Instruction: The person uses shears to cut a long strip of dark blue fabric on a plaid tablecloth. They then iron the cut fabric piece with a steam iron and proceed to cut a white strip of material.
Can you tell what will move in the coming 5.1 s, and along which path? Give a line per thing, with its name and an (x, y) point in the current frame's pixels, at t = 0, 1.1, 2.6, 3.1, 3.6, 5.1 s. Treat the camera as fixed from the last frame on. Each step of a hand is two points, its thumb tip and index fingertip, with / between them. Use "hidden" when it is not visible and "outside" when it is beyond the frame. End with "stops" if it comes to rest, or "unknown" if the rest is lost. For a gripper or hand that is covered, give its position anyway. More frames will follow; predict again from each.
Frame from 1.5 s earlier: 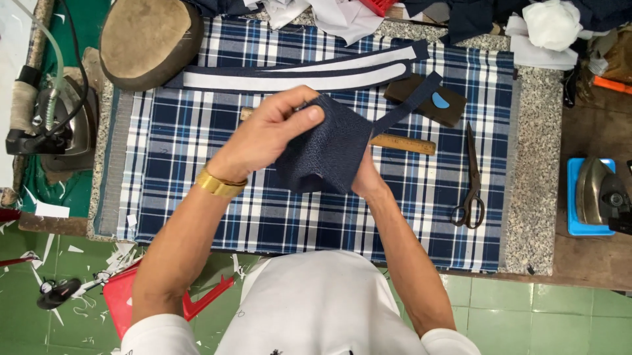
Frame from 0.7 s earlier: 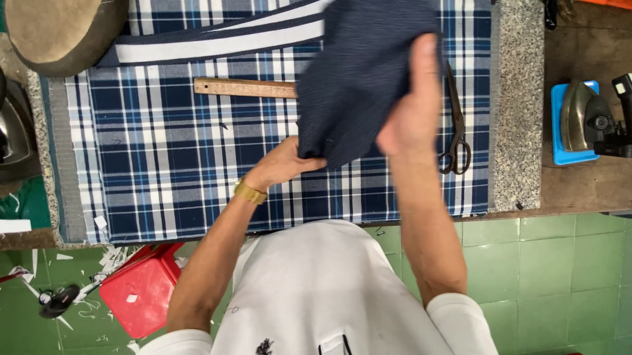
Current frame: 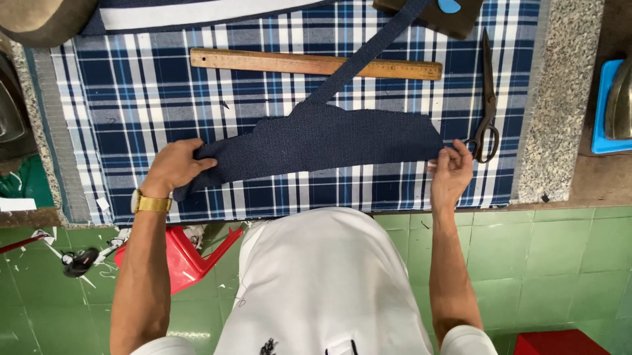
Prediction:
wide navy fabric piece: (321, 140) (310, 128) (310, 155) stops
left hand: (215, 164)/(207, 156) (166, 145)/(170, 138) (233, 148)/(214, 124) (198, 138)/(192, 131) (223, 135)/(204, 112) (273, 155)/(260, 123)
right hand: (442, 151)/(453, 141) (456, 138)/(441, 133) (374, 161)/(391, 134) (410, 144)/(416, 135) (372, 138)/(379, 120) (586, 88)/outside

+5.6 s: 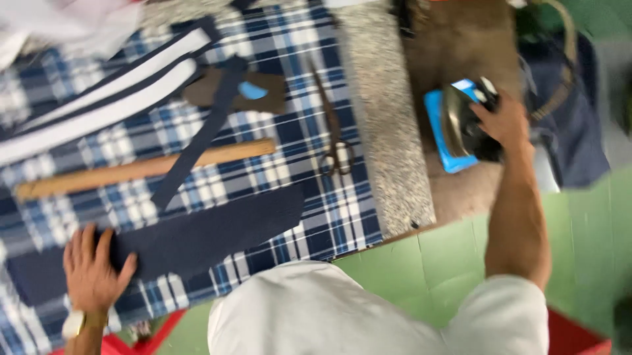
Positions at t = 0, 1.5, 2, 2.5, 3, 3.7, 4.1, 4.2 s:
steam iron with black handle: (472, 120) (118, 251) (307, 194) (299, 198) (108, 233) (276, 213) (353, 187) (346, 187)
left hand: (134, 255)/(108, 230) outside outside outside outside outside outside outside
right hand: (473, 105)/(490, 88) outside/(30, 295) (223, 218)/(255, 200) (198, 247)/(226, 233) outside/(7, 288) (188, 240)/(212, 230) (280, 195)/(305, 197) (269, 202)/(295, 198)

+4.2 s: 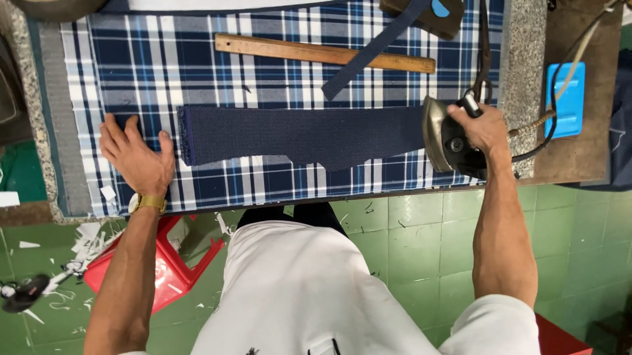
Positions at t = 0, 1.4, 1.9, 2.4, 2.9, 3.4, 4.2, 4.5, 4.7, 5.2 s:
steam iron with black handle: (454, 138) (366, 147) (449, 141) (347, 142) (234, 142) (403, 143) (352, 140) (250, 136) (231, 136) (396, 144)
left hand: (162, 129)/(136, 119) (144, 131)/(135, 124) (141, 130)/(133, 124) (137, 129)/(132, 123) (132, 131)/(134, 123) (136, 133)/(134, 123) (141, 129)/(132, 123) (127, 131)/(132, 125) (132, 126)/(130, 118) (253, 122)/(235, 98)
right hand: (450, 108)/(458, 116) (349, 122)/(364, 126) (448, 107)/(459, 120) (311, 137)/(336, 135) (180, 150)/(204, 138) (394, 116)/(403, 119) (318, 141)/(338, 135) (196, 149)/(223, 137) (179, 154)/(203, 146) (377, 128)/(384, 130)

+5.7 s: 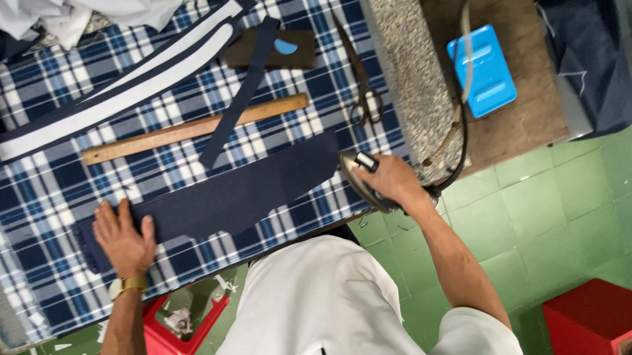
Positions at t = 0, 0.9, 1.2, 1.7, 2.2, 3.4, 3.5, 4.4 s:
steam iron with black handle: (380, 182) (495, 65) stops
navy strip with round-tipped white band: (123, 105) (123, 105) (123, 105) (123, 105) (141, 99) (226, 211) (226, 212) (239, 200)
left hand: (146, 218)/(122, 200) (170, 219)/(154, 218) (194, 199)/(178, 196) (181, 155)/(165, 146) (194, 184)/(202, 175) (125, 241)/(126, 243) (117, 247)/(121, 249) (101, 252)/(105, 254)
right hand: (353, 169)/(372, 171) (490, 22)/(503, 46) (477, 23)/(493, 15) (308, 80)/(305, 79) (227, 27)/(238, 12) (331, 152)/(332, 140) (333, 152)/(333, 139) (335, 149)/(336, 133)

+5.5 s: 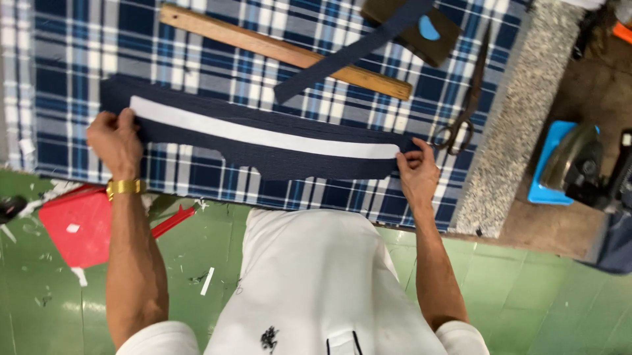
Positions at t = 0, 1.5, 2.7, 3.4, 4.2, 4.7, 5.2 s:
navy strip with round-tipped white band: (265, 137) (261, 136) (264, 135) (279, 134) stops
large dark metal shears: (470, 101) (470, 101) (470, 101) (471, 94) (498, 160) (463, 181) (440, 166)
left hand: (128, 109)/(129, 126) (125, 109)/(126, 124) (124, 107)/(122, 114) (223, 133)/(213, 119) (353, 193)/(345, 185) (391, 189)/(392, 187) (394, 170)/(399, 177)
right hand: (400, 153)/(414, 140) (399, 150)/(413, 138) (401, 149)/(416, 137) (447, 137)/(452, 130) (503, 189)/(487, 173) (502, 194)/(485, 194) (474, 179)/(458, 166)

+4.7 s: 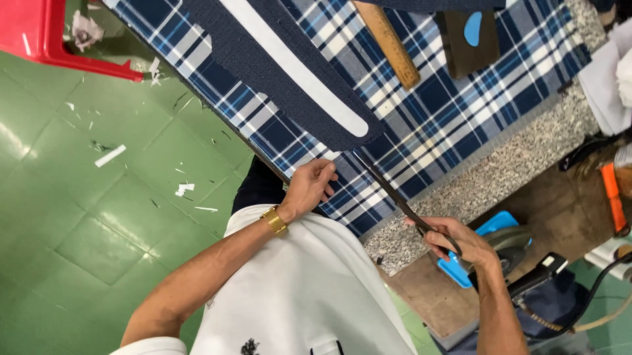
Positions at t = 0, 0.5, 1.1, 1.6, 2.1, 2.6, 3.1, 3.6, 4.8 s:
large dark metal shears: (400, 202) (391, 176) (386, 172) (384, 172) (382, 171) (362, 156) (344, 141) (330, 126) (294, 99)
left hand: (333, 166)/(336, 167) (348, 150)/(348, 162) (345, 147)/(342, 159) (344, 147)/(343, 158) (344, 147)/(343, 158) (344, 151)/(342, 159) (339, 155)/(337, 162) (335, 158)/(331, 167) (339, 161)/(333, 169)
right hand: (423, 236)/(410, 229) (411, 208)/(406, 191) (406, 204)/(402, 185) (403, 203)/(402, 187) (399, 201)/(398, 188) (379, 189)/(375, 179) (362, 172)/(361, 164) (349, 156)/(347, 154) (309, 119)/(314, 130)

